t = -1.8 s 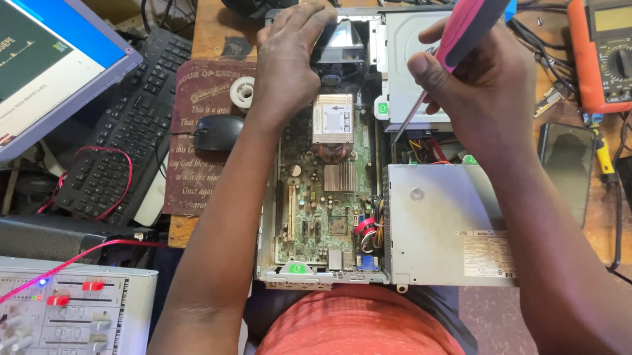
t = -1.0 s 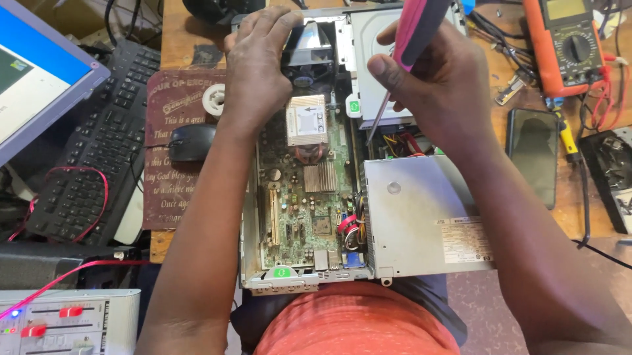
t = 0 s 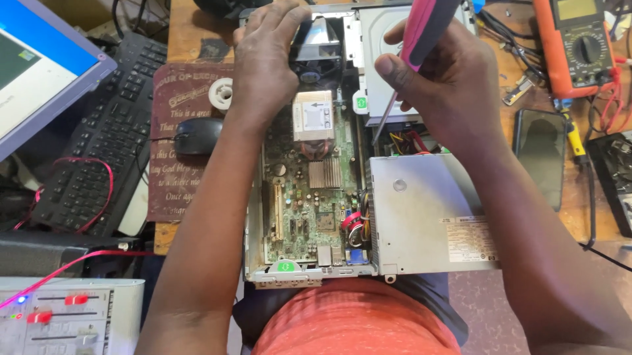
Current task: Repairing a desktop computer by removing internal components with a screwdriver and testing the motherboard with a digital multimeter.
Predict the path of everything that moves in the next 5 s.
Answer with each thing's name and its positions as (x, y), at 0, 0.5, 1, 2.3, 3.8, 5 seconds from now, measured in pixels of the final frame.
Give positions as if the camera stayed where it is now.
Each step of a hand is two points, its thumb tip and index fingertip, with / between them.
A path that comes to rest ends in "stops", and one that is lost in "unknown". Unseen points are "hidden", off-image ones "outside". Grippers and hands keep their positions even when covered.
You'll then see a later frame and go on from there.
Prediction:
pink and black screwdriver: (410, 63) (410, 62) (410, 64) (409, 63) (408, 63) (361, 99)
left hand: (277, 61)/(309, 11) (274, 68)/(307, 12) (265, 73)/(311, 10) (266, 69)/(309, 8) (315, 62)/(310, 14) (306, 67)/(295, 60)
right hand: (377, 58)/(394, 45) (378, 58)/(395, 45) (378, 61)/(395, 47) (376, 62)/(392, 48) (375, 65)/(389, 51) (336, 113)/(353, 103)

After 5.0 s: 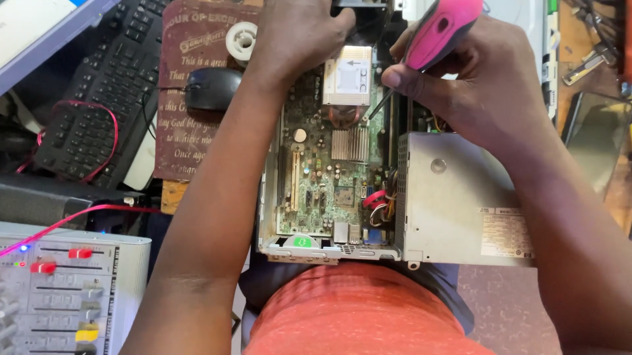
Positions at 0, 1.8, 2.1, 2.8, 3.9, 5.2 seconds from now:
pink and black screwdriver: (415, 59) (396, 91) (371, 89) (346, 106) (580, 116) hidden
right hand: (380, 74)/(403, 63) (372, 87)/(445, 19) (351, 102)/(394, 29) (339, 123)/(360, 70) (563, 131)/(595, 113) unknown

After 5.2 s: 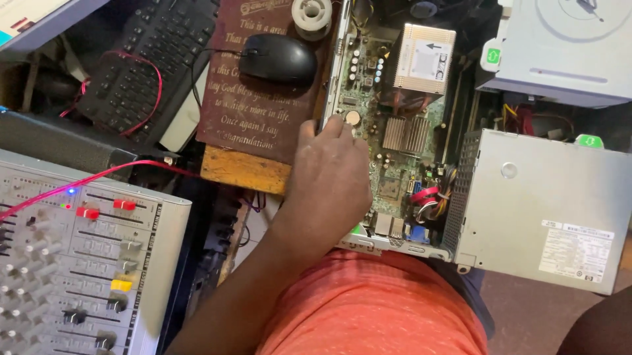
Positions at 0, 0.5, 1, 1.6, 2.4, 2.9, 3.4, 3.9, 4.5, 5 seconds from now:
small clear-handled screwdriver: hidden (411, 112) (352, 63) (367, 56) (369, 59) (371, 59) (376, 63) hidden hidden hidden
left hand: (352, 171)/(352, 166) (356, 171)/(355, 187) (353, 167)/(352, 177) (357, 168)/(353, 180) (357, 167)/(354, 176) (353, 135)/(359, 129) (340, 108)/(347, 116) (330, 110)/(341, 113) (338, 114)/(352, 115) (347, 114)/(348, 131)

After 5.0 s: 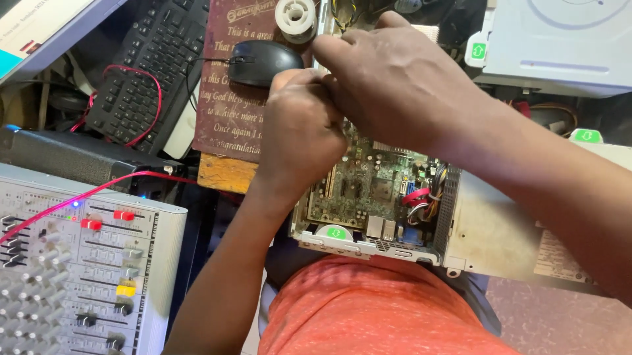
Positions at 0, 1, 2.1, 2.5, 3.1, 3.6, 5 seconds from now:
small clear-handled screwdriver: hidden (368, 132) (391, 125) (392, 129) (392, 128) (411, 121) outside
left hand: (330, 117)/(332, 133) (327, 112)/(336, 114) (344, 98)/(347, 99) (341, 96)/(346, 98) (342, 108)/(344, 105) (345, 99)/(344, 111) (591, 21)/(590, 39)
right hand: (336, 81)/(344, 69) (362, 142)/(373, 124) (370, 142)/(366, 118) (375, 146)/(371, 125) (382, 141)/(369, 123) (395, 131)/(380, 116) outside

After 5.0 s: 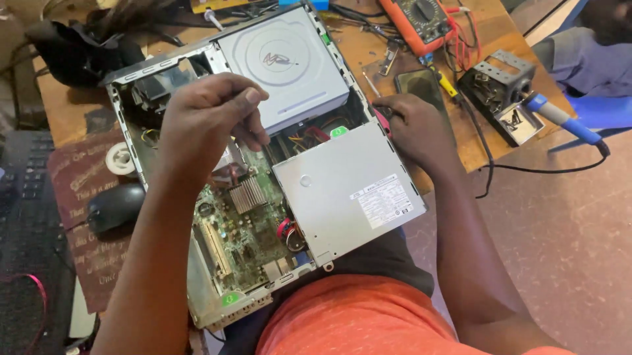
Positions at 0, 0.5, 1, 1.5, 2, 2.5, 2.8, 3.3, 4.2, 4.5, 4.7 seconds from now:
orange digital multimeter: (417, 14) (404, 4) outside (272, 78) (269, 72) (270, 66) (265, 65) (267, 66) (275, 62) stops
left hand: (256, 94)/(267, 100) (242, 77)/(258, 67) (238, 70)/(242, 68) (228, 76)/(238, 52) (241, 73)/(249, 67) (243, 75)/(250, 69) (243, 74)/(251, 69) (243, 74)/(250, 69) (237, 76)/(251, 60) (242, 76)/(251, 65) (246, 75)/(252, 68)
right hand: (400, 119)/(375, 106) (404, 32)/outside (382, 18)/outside (303, 71)/(304, 64) (301, 73)/(296, 71) (294, 73)/(295, 73) (295, 69)/(294, 59) (303, 80)/(285, 75) (337, 52)/(327, 42) (332, 42)/(319, 36) (330, 48)/(311, 45)

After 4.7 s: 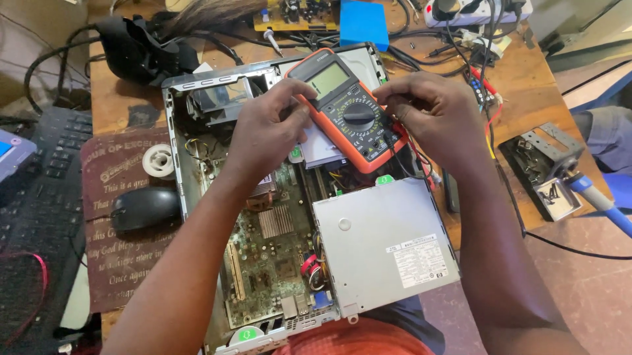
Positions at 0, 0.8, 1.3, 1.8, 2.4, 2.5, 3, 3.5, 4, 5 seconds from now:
orange digital multimeter: (347, 108) (346, 110) (345, 109) (344, 111) (348, 110) (348, 110) (344, 112) (346, 112) (346, 114) (333, 124)
red and black multimeter probes: (483, 82) (483, 82) (483, 82) (483, 82) (483, 82) (483, 82) (497, 85) (517, 80) (593, 51) (362, 86)
left hand: (306, 110)/(314, 104) (306, 110)/(314, 103) (297, 109)/(313, 95) (298, 110)/(314, 95) (301, 111)/(316, 96) (300, 111)/(315, 96) (303, 113)/(313, 104) (305, 113)/(316, 103) (305, 112)/(315, 105) (317, 160)/(332, 158)
right hand: (396, 102)/(379, 95) (350, 117)/(362, 121) (371, 106)/(366, 102) (350, 116)/(352, 115) (466, 144)/(452, 128) (484, 129)/(475, 116) (509, 104)/(497, 83) (487, 104)/(495, 87) (572, 33)/(590, 31) (378, 101)/(355, 85)

